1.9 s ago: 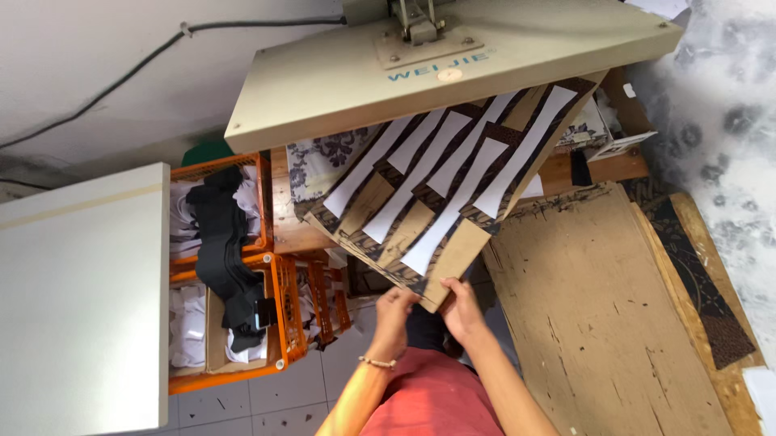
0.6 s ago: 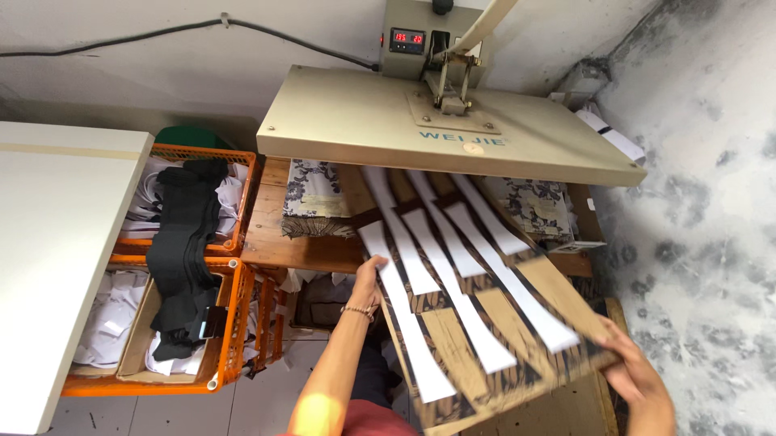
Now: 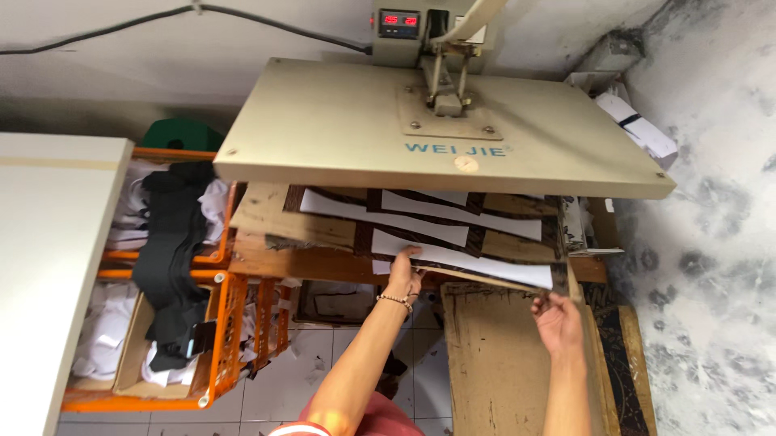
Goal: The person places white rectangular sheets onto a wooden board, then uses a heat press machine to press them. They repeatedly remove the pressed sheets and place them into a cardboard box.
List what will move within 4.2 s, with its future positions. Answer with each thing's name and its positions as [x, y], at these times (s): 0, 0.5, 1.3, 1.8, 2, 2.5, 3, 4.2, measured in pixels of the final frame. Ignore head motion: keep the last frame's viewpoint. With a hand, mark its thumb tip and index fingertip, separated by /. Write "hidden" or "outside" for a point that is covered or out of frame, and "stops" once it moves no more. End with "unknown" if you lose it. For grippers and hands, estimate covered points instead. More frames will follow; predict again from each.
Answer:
cardboard sheet loaded with collar pieces: [406, 230] [421, 227] [428, 226] [433, 226] [433, 232] hidden hidden hidden
heat press top plate with green-grip lever: [449, 119] [449, 119] [449, 119] [451, 132] [447, 137] [429, 146] [430, 173] [451, 162]
left hand: [416, 251]/[415, 250] [368, 266]/[376, 264] [341, 232]/[351, 239] [339, 240]/[351, 245] [342, 239]/[350, 249] [475, 167]/[451, 148] [499, 214]/[480, 205] [516, 248]/[488, 226]
right hand: [555, 295]/[549, 290] [566, 245]/[564, 247] [618, 249]/[617, 260] [585, 16]/outside outside [437, 210]/[441, 190] [463, 237]/[451, 229] [535, 394]/[559, 381]

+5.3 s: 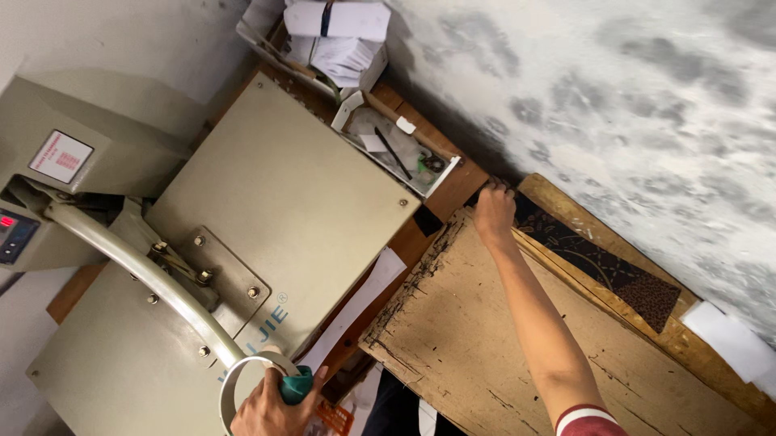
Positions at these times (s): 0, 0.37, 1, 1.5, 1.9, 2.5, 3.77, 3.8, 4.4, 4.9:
dark batik fabric strip: [582, 254] [586, 251] [684, 284] [680, 328] [549, 300] [552, 297] [543, 286] stops
white collar interfacing strip: [352, 310] [352, 310] [352, 310] [352, 310] [352, 310] [352, 310] [364, 327] [367, 330] [465, 353] [571, 322]
left hand: [317, 370]/[277, 371] [330, 376]/[278, 365] [664, 293]/[660, 267] [653, 327]/[646, 322] [464, 247]/[452, 243] [450, 245]/[440, 236] [382, 314]/[373, 313] [383, 319]/[375, 318] [453, 298]/[415, 266] [474, 261]/[469, 255]
right hand: [485, 205]/[494, 185] [495, 200]/[498, 199] [672, 309]/[677, 303] outside/[761, 329] [638, 363]/[645, 358] [637, 368]/[654, 367] [606, 405]/[617, 397] [597, 403]/[607, 395] [461, 431]/[450, 432] [633, 375]/[627, 366]

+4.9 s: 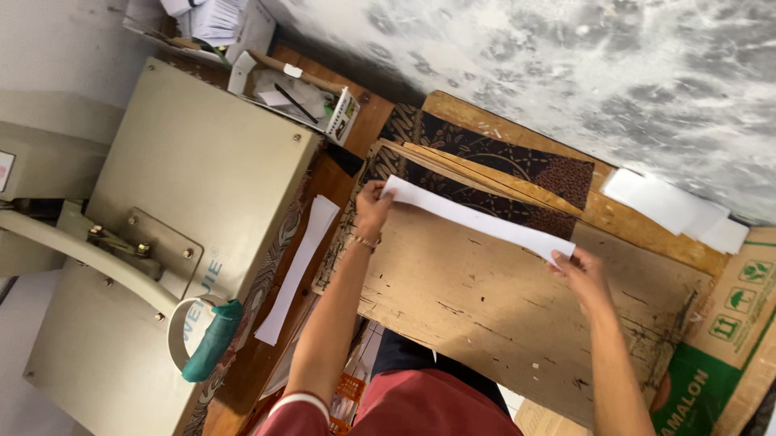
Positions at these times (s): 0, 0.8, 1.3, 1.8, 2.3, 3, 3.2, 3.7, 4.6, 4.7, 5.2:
dark batik fabric strip: [491, 153] [491, 153] [491, 153] [491, 153] [491, 153] [492, 150] [490, 150] [455, 145] [567, 222] [549, 242] [535, 249]
white collar interfacing strip: [478, 220] [476, 206] [480, 204] [477, 202] [477, 196] [466, 198] stops
left hand: [393, 190]/[389, 186] [397, 175]/[391, 174] [394, 174]/[391, 173] [396, 173]/[392, 171] [392, 166]/[386, 164] [382, 267]/[378, 259] [384, 269]/[381, 262] [403, 174]/[378, 150] [485, 191]/[487, 189] [458, 206]/[455, 201] [440, 211]/[436, 210]
right hand: [554, 257]/[551, 251] [551, 240]/[553, 243] [557, 239]/[557, 243] [558, 238]/[558, 245] [556, 232]/[561, 241] [389, 124]/[390, 103] [392, 125]/[394, 120] [419, 132]/[424, 123] [663, 250]/[642, 248] [641, 273]/[650, 268] [624, 289]/[628, 291]

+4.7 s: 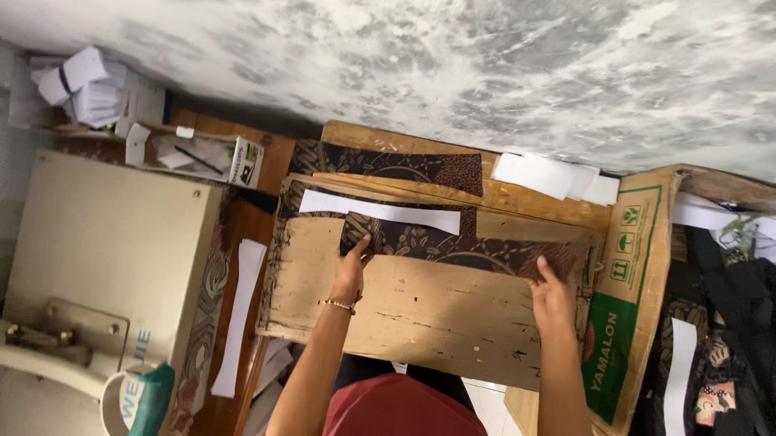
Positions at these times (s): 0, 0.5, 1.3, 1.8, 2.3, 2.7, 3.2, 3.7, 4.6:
white collar interfacing strip: [239, 317] [239, 317] [239, 317] [233, 333] [238, 328] [228, 332] [243, 320] [350, 295] [423, 312]
white collar interfacing strip: hidden hidden hidden hidden hidden hidden [231, 330] [346, 301] [424, 316]
white collar interfacing strip: hidden hidden hidden hidden hidden hidden hidden [253, 320] [265, 303]
left hand: [367, 237]/[364, 233] [361, 242]/[359, 243] [295, 272]/[286, 266] [252, 288]/[232, 275] [243, 298]/[245, 301] [239, 304]/[236, 308] [239, 332]/[221, 334] [288, 245]/[283, 248] [357, 294]/[346, 281]
right hand: [541, 263]/[556, 254] [546, 277]/[552, 277] [564, 314]/[573, 305] [497, 332]/[512, 327] [437, 313]/[447, 300] [393, 309]/[400, 296] [257, 386]/[251, 346] [416, 343]/[408, 347] [410, 324]/[412, 295]

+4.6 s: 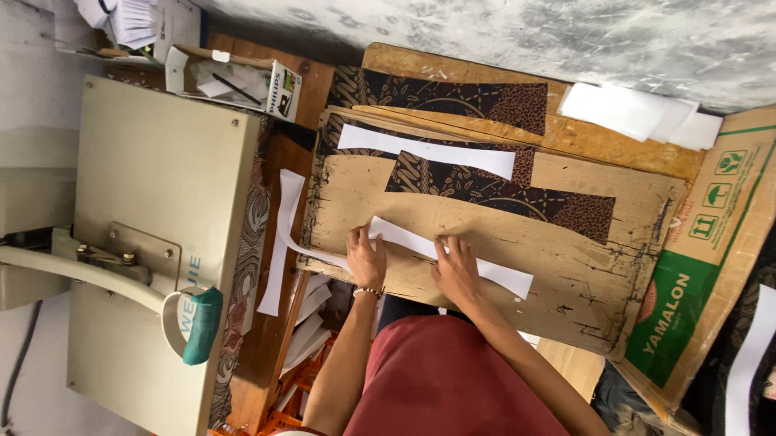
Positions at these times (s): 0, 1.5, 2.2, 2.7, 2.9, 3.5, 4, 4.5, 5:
white collar interfacing strip: [449, 257] [492, 192] [494, 189] [497, 192] [501, 199] stops
white collar interfacing strip: [451, 259] [447, 252] [447, 252] [447, 252] [447, 252] [416, 269] [414, 278] [283, 245] [240, 251]
white collar interfacing strip: [289, 240] [289, 240] [289, 240] [289, 240] [289, 240] [280, 256] [280, 246] [268, 242] [268, 242]
left hand: [380, 235]/[369, 221] [404, 176]/[399, 171] [403, 171]/[398, 169] [406, 177]/[393, 176] [395, 198]/[380, 196] [278, 247]/[270, 248] [291, 248]/[278, 233] [286, 239]/[296, 241] [277, 284]/[284, 285]
right hand: [434, 267]/[438, 238] [577, 211]/[582, 212] [582, 205]/[585, 208] [585, 209]/[590, 214] [540, 232]/[546, 229] [418, 272]/[422, 252] [421, 276]/[424, 268] [312, 251]/[315, 245] [268, 224]/[269, 211]

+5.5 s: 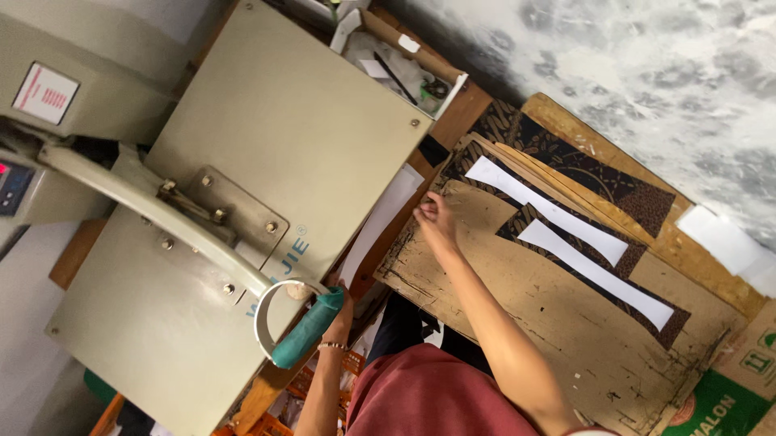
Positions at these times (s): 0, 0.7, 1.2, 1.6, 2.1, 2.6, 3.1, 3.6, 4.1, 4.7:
cardboard sheet loaded with collar pieces: hidden hidden hidden hidden [218, 353] [296, 250] [273, 229] [291, 248] [387, 319] [475, 289]
heat press top plate with green-grip lever: [230, 218] [230, 218] [208, 220] [156, 276] [132, 246] stops
left hand: [342, 282]/[339, 280] [291, 365]/[261, 332] [276, 394]/[243, 351] outside unknown
right hand: [414, 211]/[423, 194] [312, 347]/[303, 338] [280, 371]/[283, 362] outside [284, 328]/[269, 308] [428, 271]/[425, 252] [421, 312]/[414, 292] [444, 409]/[439, 388] [476, 417]/[485, 363] [651, 389]/[647, 334]

